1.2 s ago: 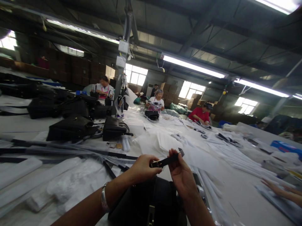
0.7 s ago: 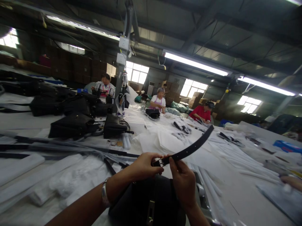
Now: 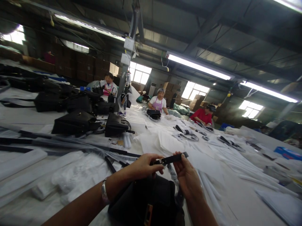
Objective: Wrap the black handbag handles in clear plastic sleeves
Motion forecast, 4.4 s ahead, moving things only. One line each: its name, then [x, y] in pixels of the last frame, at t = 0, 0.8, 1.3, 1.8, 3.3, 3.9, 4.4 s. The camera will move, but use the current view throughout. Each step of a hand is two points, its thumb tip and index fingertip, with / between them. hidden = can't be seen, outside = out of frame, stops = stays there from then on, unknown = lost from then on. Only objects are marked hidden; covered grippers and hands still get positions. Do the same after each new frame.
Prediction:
plastic-sleeved handle with buckle: [174, 173] [178, 190] [185, 185] [185, 167] [185, 187] [187, 183] [184, 195]
left hand: [166, 168]/[168, 164] [163, 160]/[160, 159] [161, 169]/[161, 162] [151, 162]/[151, 153] [131, 162]/[132, 155] [98, 176]/[97, 176] [112, 147]/[111, 142]
right hand: [182, 154]/[180, 153] [169, 158]/[167, 154] [174, 148]/[173, 138] [194, 131]/[183, 132] [155, 164]/[153, 160] [155, 161]/[154, 159] [125, 161]/[118, 148]

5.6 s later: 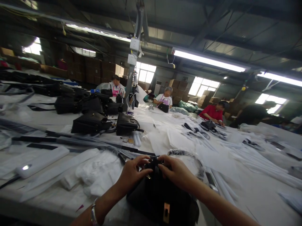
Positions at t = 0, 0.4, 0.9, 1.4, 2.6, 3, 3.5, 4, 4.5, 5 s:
black handbag: [163, 198] [162, 197] [161, 195] [160, 196] [163, 197] [179, 205] [186, 202] [176, 207] [172, 214] [172, 218]
plastic-sleeved handle with buckle: [193, 157] [191, 158] [191, 183] hidden [200, 186] [212, 186] [214, 184] [208, 194] [207, 201] [206, 202]
left hand: [152, 170]/[150, 159] [152, 172]/[150, 162] [151, 171]/[150, 160] [151, 168]/[149, 159] [170, 159]/[172, 163] [176, 167]/[177, 163] [179, 167]/[175, 172] [179, 168]/[172, 172] [175, 169]/[173, 163] [172, 172]/[168, 161]
right hand: [160, 166]/[157, 162] [156, 168]/[161, 176] [151, 167]/[156, 172] [150, 176]/[149, 167] [172, 163]/[169, 158] [184, 169]/[181, 159] [184, 170]/[180, 159] [179, 173]/[175, 155] [172, 174]/[172, 164] [179, 170]/[176, 163]

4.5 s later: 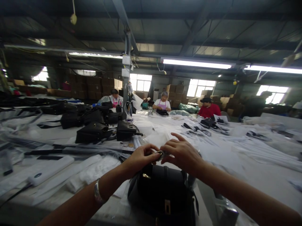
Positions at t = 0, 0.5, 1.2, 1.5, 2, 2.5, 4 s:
black handbag: [161, 193] [161, 196] [160, 195] [159, 195] [162, 195] [166, 196] [173, 200]
plastic-sleeved handle with buckle: [191, 178] [189, 178] [187, 145] [193, 151] [192, 148] [189, 147] [186, 143]
left hand: [162, 154]/[161, 152] [159, 157]/[157, 151] [160, 154]/[160, 149] [162, 153]/[161, 155] [166, 153]/[166, 157] [159, 148]/[162, 151] [166, 144]/[164, 148]
right hand: [161, 161]/[162, 153] [166, 156]/[163, 150] [168, 165]/[164, 162] [156, 159]/[151, 156] [157, 159]/[151, 164] [160, 156]/[150, 159] [157, 161]/[149, 159]

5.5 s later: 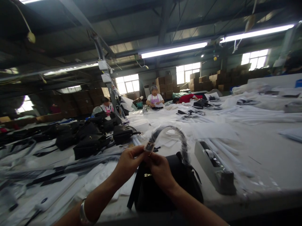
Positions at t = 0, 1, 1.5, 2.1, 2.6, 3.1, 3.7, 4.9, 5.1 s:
black handbag: [166, 183] [166, 183] [160, 190] [164, 189] [165, 185] [164, 188] [161, 187] [169, 184] [171, 184]
plastic-sleeved handle with buckle: [170, 127] [167, 126] [170, 128] [175, 141] [160, 139] [155, 132] [156, 130] [158, 126] [167, 125]
left hand: [150, 151]/[153, 149] [145, 153]/[148, 151] [150, 134]/[156, 138] [182, 148]/[180, 137] [140, 144]/[139, 130] [145, 154]/[145, 146] [132, 179]/[135, 170] [153, 178]/[154, 173] [157, 180]/[158, 177]
right hand: [144, 155]/[140, 156] [142, 164]/[137, 160] [160, 158]/[157, 160] [180, 152]/[176, 154] [185, 152]/[179, 146] [169, 135]/[159, 125] [175, 185]/[169, 171] [159, 174]/[157, 164] [162, 179]/[159, 172]

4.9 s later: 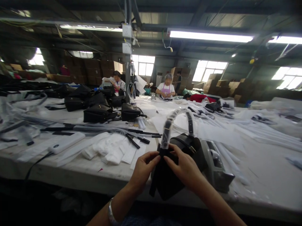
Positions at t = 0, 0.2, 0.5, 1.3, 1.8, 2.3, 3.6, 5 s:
black handbag: [176, 166] [178, 167] [182, 167] [181, 168] [181, 167] [180, 167] [186, 163] [186, 162]
plastic-sleeved handle with buckle: [177, 112] [188, 113] [200, 118] [202, 120] [201, 120] [202, 121] [205, 123] [202, 122]
short clear plastic sleeve: hidden hidden hidden hidden hidden hidden [150, 181] [139, 194]
left hand: [161, 157]/[161, 154] [165, 160]/[165, 158] [167, 161]/[169, 161] [166, 161]/[168, 160] [166, 159]/[167, 159] [168, 162]/[167, 160] [151, 175]/[152, 184] [140, 191]/[145, 179]
right hand: [167, 156]/[166, 147] [170, 160]/[167, 154] [172, 164]/[166, 160] [170, 162]/[169, 158] [170, 163]/[168, 159] [171, 164]/[171, 161] [161, 181]/[157, 187] [151, 185]/[146, 191]

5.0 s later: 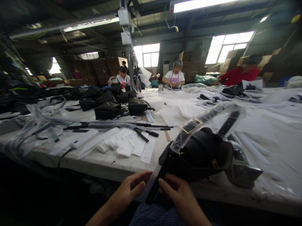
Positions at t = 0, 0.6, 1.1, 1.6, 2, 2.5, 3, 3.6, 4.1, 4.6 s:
plastic-sleeved handle with buckle: [217, 109] [212, 110] [208, 111] [210, 111] [210, 110] [210, 110] [210, 110] [212, 109] [211, 108] [209, 107]
short clear plastic sleeve: [148, 187] [140, 185] [134, 196] [135, 196] [136, 196] [134, 194] [137, 197] [143, 193] [147, 186] [158, 169]
left hand: [148, 184]/[154, 173] [146, 175]/[145, 179] [137, 191]/[137, 194] [139, 190]/[139, 192] [140, 190]/[139, 192] [139, 190]/[138, 192] [141, 191]/[142, 192] [146, 181]/[148, 183] [153, 169]/[155, 172] [168, 149]/[168, 150]
right hand: [159, 179]/[155, 184] [159, 180]/[160, 187] [157, 176]/[158, 176] [155, 176]/[157, 181] [158, 176]/[159, 178] [157, 176]/[159, 180] [155, 175]/[158, 184] [158, 175]/[161, 186] [160, 173]/[160, 177] [162, 164]/[161, 161]

